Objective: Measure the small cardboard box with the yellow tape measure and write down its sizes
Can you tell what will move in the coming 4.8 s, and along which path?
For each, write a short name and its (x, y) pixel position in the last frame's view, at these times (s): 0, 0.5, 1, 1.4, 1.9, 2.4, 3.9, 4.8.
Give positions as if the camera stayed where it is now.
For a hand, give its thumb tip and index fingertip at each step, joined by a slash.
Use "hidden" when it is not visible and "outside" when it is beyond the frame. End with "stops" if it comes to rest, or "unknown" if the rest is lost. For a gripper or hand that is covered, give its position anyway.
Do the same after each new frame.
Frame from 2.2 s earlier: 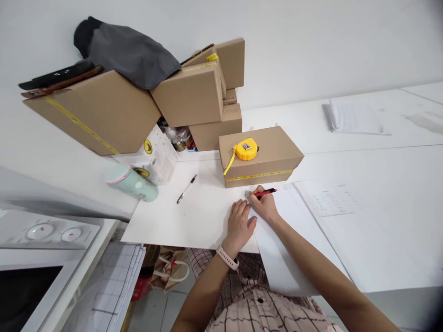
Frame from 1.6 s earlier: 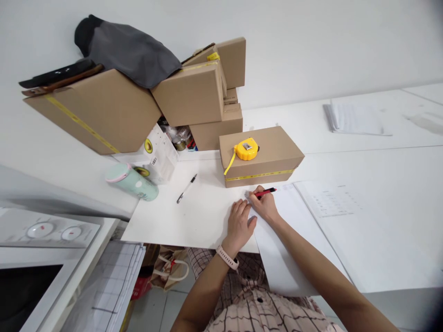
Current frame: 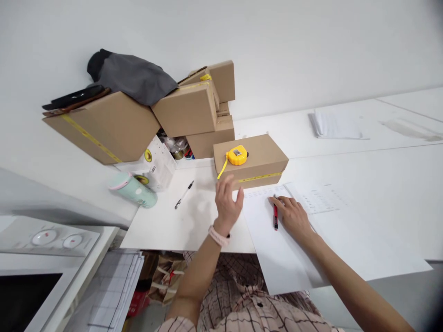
yellow tape measure: (237, 155) (243, 156) (238, 157) (195, 163) (202, 161) (202, 159) (268, 198) (219, 175)
small cardboard box with yellow tape stripe: (251, 163) (251, 163) (251, 163) (251, 163) (251, 163) (251, 163) (251, 163) (249, 153)
left hand: (240, 188)/(240, 182) (245, 152)/(242, 144) (238, 151)/(236, 146) (197, 154)/(198, 156) (203, 153)/(205, 155) unknown
right hand: (285, 210)/(272, 199) (290, 195)/(279, 189) (260, 145)/(263, 154) (282, 143)/(281, 148) (274, 148)/(274, 149) (275, 147)/(276, 150) (250, 133)/(247, 132) (273, 128)/(275, 131)

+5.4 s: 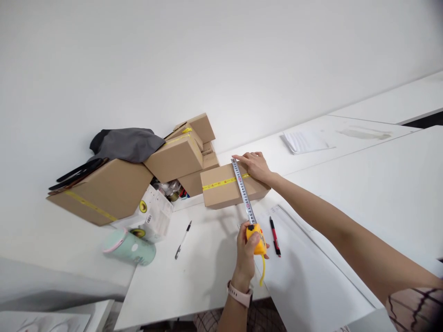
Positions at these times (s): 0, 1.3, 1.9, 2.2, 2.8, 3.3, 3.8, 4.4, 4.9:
yellow tape measure: (255, 239) (261, 252) (268, 312) (266, 296) (218, 187) stops
red and black pen: (275, 236) (275, 236) (275, 236) (275, 236) (278, 238) (295, 230) (260, 219) stops
small cardboard box with yellow tape stripe: (234, 184) (235, 184) (230, 193) stops
left hand: (258, 232)/(254, 226) (262, 250)/(255, 235) outside/(272, 292) (284, 321)/(248, 257) (222, 194)/(217, 181) (250, 245)/(252, 238) (260, 256)/(255, 238) (259, 253)/(254, 237) (258, 252)/(254, 237)
right hand: (247, 163)/(234, 157) (243, 165)/(238, 160) (290, 183)/(270, 185) (286, 233)/(284, 244) (275, 234)/(268, 225) (274, 222)/(272, 226) (243, 218)/(248, 221) (245, 221)/(253, 226) (246, 222)/(253, 227)

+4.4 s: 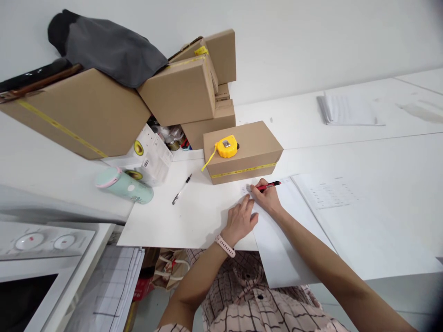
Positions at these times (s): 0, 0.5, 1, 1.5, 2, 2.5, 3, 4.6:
red and black pen: (266, 186) (265, 186) (263, 187) (264, 187) (265, 186) (266, 186) (267, 185) (278, 206)
right hand: (250, 185)/(258, 191) (250, 186)/(257, 191) (250, 186)/(257, 191) (250, 186)/(258, 192) (252, 186)/(259, 191) (252, 186)/(259, 191) (253, 186)/(260, 191) (289, 189)/(280, 184)

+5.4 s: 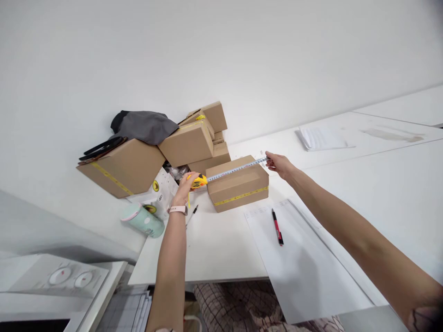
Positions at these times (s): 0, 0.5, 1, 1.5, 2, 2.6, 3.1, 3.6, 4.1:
yellow tape measure: (197, 182) (195, 186) (198, 186) (220, 224) (247, 204) (254, 210) (256, 210) (250, 213) (213, 209)
left hand: (199, 173)/(197, 174) (196, 177)/(195, 180) (197, 178)/(197, 181) (225, 222)/(229, 212) (240, 187)/(247, 194) (246, 192)/(254, 200) (246, 192)/(255, 198) (243, 198)/(250, 202) (217, 203)/(213, 199)
right hand: (264, 152)/(267, 159) (255, 164)/(260, 168) (254, 165)/(262, 170) (253, 150)/(257, 157) (240, 156)/(237, 154) (233, 160)/(232, 158) (234, 163)/(231, 160) (235, 156)/(233, 153) (260, 170)/(259, 162)

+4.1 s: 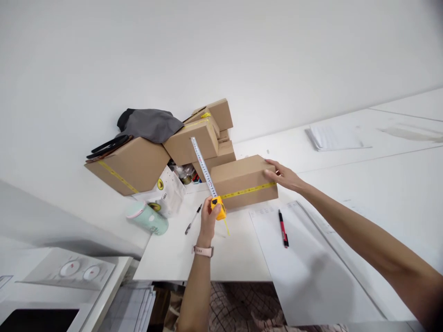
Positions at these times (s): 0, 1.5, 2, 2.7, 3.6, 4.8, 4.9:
yellow tape measure: (217, 208) (266, 232) (258, 239) (267, 284) (238, 219) (234, 220) (234, 220)
red and black pen: (283, 229) (283, 229) (283, 229) (283, 229) (278, 216) (277, 207) (277, 207)
left hand: (221, 204)/(218, 199) (270, 225)/(266, 221) (260, 237)/(255, 221) (281, 311)/(271, 265) (240, 225)/(236, 209) (270, 234)/(269, 225) (270, 234)/(269, 225)
right hand: (267, 170)/(267, 162) (253, 154)/(242, 153) (251, 156)/(250, 150) (313, 179)/(300, 180) (281, 214)/(275, 211) (265, 207)/(270, 212) (264, 207)/(270, 212)

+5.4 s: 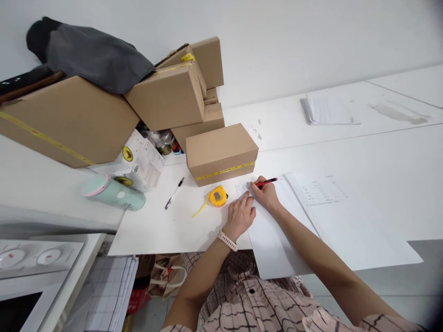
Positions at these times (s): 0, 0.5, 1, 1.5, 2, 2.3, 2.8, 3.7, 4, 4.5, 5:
yellow tape measure: (217, 196) (217, 196) (217, 196) (217, 196) (217, 196) (217, 196) (220, 196) (206, 181) (163, 158) (170, 157) (172, 156)
red and black pen: (264, 183) (264, 182) (265, 182) (265, 182) (266, 182) (266, 182) (267, 196) (263, 199) stops
left hand: (253, 209)/(253, 200) (253, 209)/(253, 199) (254, 209)/(253, 199) (254, 209)/(253, 199) (254, 209)/(253, 199) (253, 209)/(253, 200) (227, 198)/(223, 189) (205, 177)/(201, 168) (163, 146)/(163, 151) (169, 145)/(169, 152) (172, 145)/(173, 151)
right hand: (251, 183)/(256, 188) (252, 183)/(256, 188) (252, 182)/(257, 187) (253, 183)/(258, 187) (253, 183)/(258, 187) (254, 183)/(258, 187) (268, 192)/(259, 188) (250, 160)/(248, 156) (251, 135)/(254, 132) (245, 138)/(246, 140) (246, 138)/(246, 142)

